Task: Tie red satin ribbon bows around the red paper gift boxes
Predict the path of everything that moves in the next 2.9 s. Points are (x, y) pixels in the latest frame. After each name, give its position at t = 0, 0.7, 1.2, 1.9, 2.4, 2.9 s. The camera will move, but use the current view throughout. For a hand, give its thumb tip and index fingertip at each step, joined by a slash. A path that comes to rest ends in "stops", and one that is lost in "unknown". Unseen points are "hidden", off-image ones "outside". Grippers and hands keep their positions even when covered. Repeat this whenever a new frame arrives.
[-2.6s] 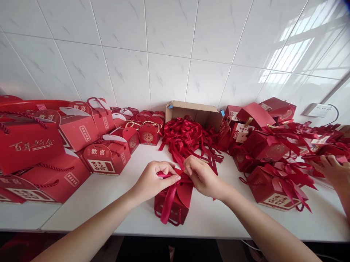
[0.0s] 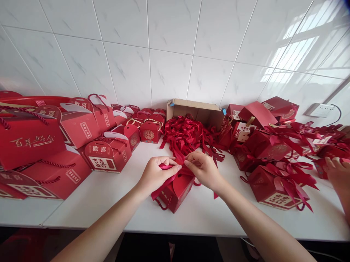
left hand: (181, 166)/(172, 175) (179, 168)/(161, 173) (181, 165)/(175, 172) (180, 166)/(178, 168) (180, 168)/(175, 168) (178, 164)/(172, 169)
right hand: (186, 161)/(191, 168) (189, 159)/(190, 164) (191, 158)/(196, 165) (185, 177)/(187, 178) (187, 159)/(194, 168) (195, 157)/(197, 167)

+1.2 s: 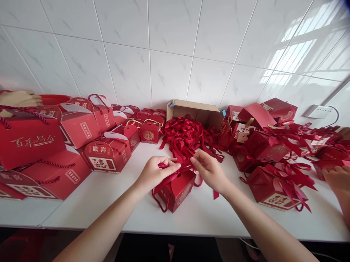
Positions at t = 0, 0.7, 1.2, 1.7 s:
right hand: (191, 159)/(195, 166) (184, 177)/(187, 179) (187, 160)/(194, 168) (195, 157)/(196, 167)

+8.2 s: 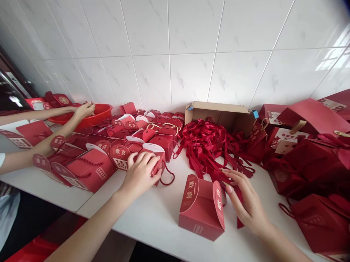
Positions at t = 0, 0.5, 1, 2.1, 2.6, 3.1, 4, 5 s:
red gift box with rounded flaps: (202, 208) (202, 208) (198, 180) (193, 174) (193, 174) (197, 174) (197, 173) (199, 170)
red gift box with rope handles: (151, 163) (147, 155) stops
red satin ribbon: hidden (239, 199) (239, 187) (233, 127) (244, 149) (220, 161) (220, 171) (211, 149)
left hand: (158, 167)/(161, 160) (192, 178)/(190, 168) (196, 189)/(206, 167) (205, 136)/(205, 132) (194, 137)/(196, 137) (201, 166)/(195, 167) (203, 161)/(200, 168) (206, 138)/(207, 145)
right hand: (229, 187)/(223, 174) (228, 177)/(220, 176) (224, 173)/(226, 170) (277, 128)/(289, 119) unknown

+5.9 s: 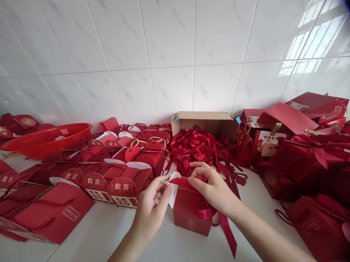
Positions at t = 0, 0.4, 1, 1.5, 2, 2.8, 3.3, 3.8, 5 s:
red gift box with rounded flaps: (192, 207) (193, 208) (193, 206) (192, 207) (192, 207) (191, 215) stops
red satin ribbon: (200, 200) (201, 202) (188, 182) (185, 184) (186, 183) (185, 199) (187, 184) (195, 184) (193, 211)
left hand: (171, 185)/(171, 180) (172, 185)/(172, 180) (172, 186)/(170, 176) (173, 185)/(171, 178) (172, 185)/(171, 178) (164, 212)/(163, 216) unknown
right hand: (189, 179)/(193, 188) (191, 178)/(194, 186) (191, 187)/(197, 191) (191, 185)/(197, 189) (192, 184)/(198, 188) (204, 168)/(201, 166) (228, 243)/(220, 235) (235, 200)/(221, 195) (246, 147)/(241, 158)

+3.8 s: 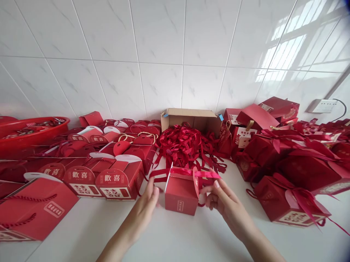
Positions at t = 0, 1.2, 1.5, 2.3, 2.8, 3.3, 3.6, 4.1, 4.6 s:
red satin ribbon: (183, 172) (182, 185) (181, 187) (176, 198) (176, 202) (182, 146) (186, 149) (172, 169) (179, 177)
right hand: (215, 181)/(205, 179) (222, 134)/(219, 144) (214, 134)/(207, 141) (207, 136)/(203, 145) (208, 138)/(200, 141) (190, 150)/(184, 146) (190, 150)/(188, 168) (192, 172)/(178, 167) (225, 170)/(223, 182)

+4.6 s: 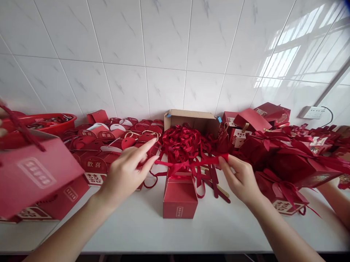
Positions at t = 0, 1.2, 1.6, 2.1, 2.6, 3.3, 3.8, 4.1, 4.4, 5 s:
red gift box with rounded flaps: (180, 196) (182, 196) (182, 195) (182, 198) (182, 201) (181, 204) (178, 204) (177, 205) (177, 205) (176, 210)
red satin ribbon: (183, 165) (182, 184) (183, 186) (191, 180) (189, 185) (177, 184) (184, 183) (181, 182) (181, 183) (183, 179)
left hand: (152, 158)/(158, 142) (178, 186)/(176, 191) (173, 183)/(157, 193) (184, 183)/(183, 178) (181, 179)/(181, 179) (178, 177)/(172, 192) (181, 181)/(180, 181) (177, 186)/(177, 186) (174, 183)/(174, 186) (180, 181)/(178, 175)
right hand: (221, 161)/(219, 172) (195, 183)/(204, 195) (199, 183)/(205, 192) (197, 186)/(191, 183) (185, 184)/(182, 185) (182, 186)/(180, 188) (182, 182)/(190, 194) (184, 181)/(187, 180) (181, 188)/(180, 186) (183, 184)/(180, 192)

